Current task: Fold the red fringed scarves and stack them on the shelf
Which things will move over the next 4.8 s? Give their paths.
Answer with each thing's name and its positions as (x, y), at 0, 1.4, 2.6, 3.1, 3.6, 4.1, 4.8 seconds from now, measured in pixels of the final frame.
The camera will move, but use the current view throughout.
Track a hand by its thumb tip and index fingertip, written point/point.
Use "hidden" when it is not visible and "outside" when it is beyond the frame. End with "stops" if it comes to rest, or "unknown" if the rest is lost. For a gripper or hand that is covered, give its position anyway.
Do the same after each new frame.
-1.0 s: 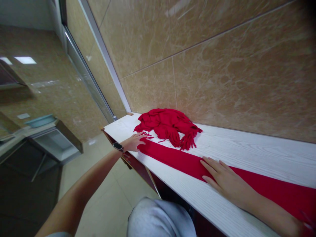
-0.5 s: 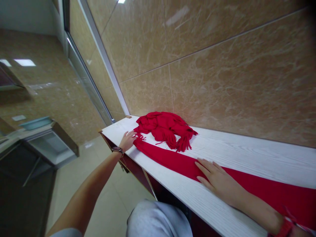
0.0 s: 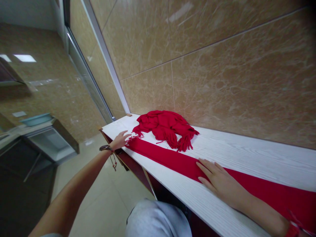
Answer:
long red fringed scarf folded into a strip: (235, 180) (208, 174) (231, 182) (249, 190) (258, 195) outside outside
left hand: (125, 141)/(131, 136) (133, 145)/(136, 147) (150, 153)/(155, 147) (157, 160)/(161, 153) (157, 157)/(158, 160) (164, 161)/(166, 150) (192, 165)/(193, 153)
right hand: (199, 178)/(195, 164) (160, 160)/(159, 160) (159, 169)/(158, 158) (171, 166)/(168, 164) (169, 168)/(164, 165) (171, 162)/(172, 151) (221, 179)/(219, 165)

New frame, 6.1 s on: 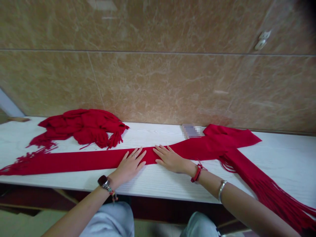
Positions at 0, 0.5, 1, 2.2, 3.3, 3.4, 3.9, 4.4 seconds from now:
long red fringed scarf folded into a strip: (183, 149) (183, 149) (183, 149) (176, 152) (176, 151) (176, 151) (173, 152) (186, 147)
left hand: (144, 162)/(146, 153) (130, 157)/(131, 149) (133, 157)/(136, 151) (128, 166)/(134, 158) (137, 151)/(136, 151) (138, 151)/(135, 152) (138, 150)/(136, 150) (151, 132)/(149, 133)
right hand: (155, 161)/(152, 150) (155, 163)/(153, 151) (153, 163)/(149, 158) (144, 164)/(141, 163) (141, 161)/(141, 163) (141, 161)/(141, 164) (138, 161)/(140, 164) (154, 142)/(154, 145)

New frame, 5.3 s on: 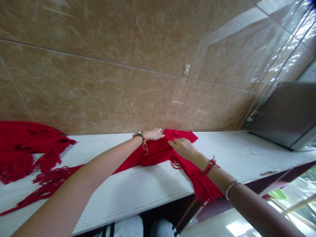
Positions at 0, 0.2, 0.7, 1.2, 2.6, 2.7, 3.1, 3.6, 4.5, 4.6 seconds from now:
long red fringed scarf folded into a strip: (157, 151) (158, 150) (155, 150) (155, 152) (156, 154) (156, 154) (156, 154) (157, 152) (145, 153) (145, 154)
left hand: (165, 136)/(164, 134) (152, 153)/(153, 140) (129, 158)/(142, 147) (126, 165)/(144, 156) (158, 155)/(160, 148) (158, 155)/(159, 148) (138, 150)/(137, 142) (99, 167)/(101, 164) (100, 169)/(98, 169) (101, 167)/(102, 167)
right hand: (174, 146)/(171, 145) (175, 147)/(171, 145) (172, 146)/(170, 146) (175, 147)/(175, 149) (163, 151)/(159, 147) (163, 151)/(160, 148) (163, 145)/(160, 143) (115, 169)/(112, 162) (120, 171)/(107, 171) (117, 171)/(107, 171)

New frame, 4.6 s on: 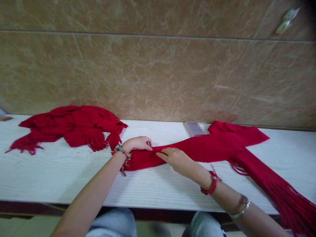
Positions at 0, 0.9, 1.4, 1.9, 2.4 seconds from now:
long red fringed scarf folded into a strip: (207, 148) (208, 148) (218, 149) (223, 142) (236, 146)
left hand: (151, 150)/(151, 150) (159, 148)/(160, 149) (160, 136)/(161, 140) (218, 110)/(212, 118) (220, 147)/(212, 130)
right hand: (168, 158)/(157, 155) (166, 157)/(164, 159) (171, 149)/(169, 150) (239, 129)/(223, 117) (238, 139)/(225, 133)

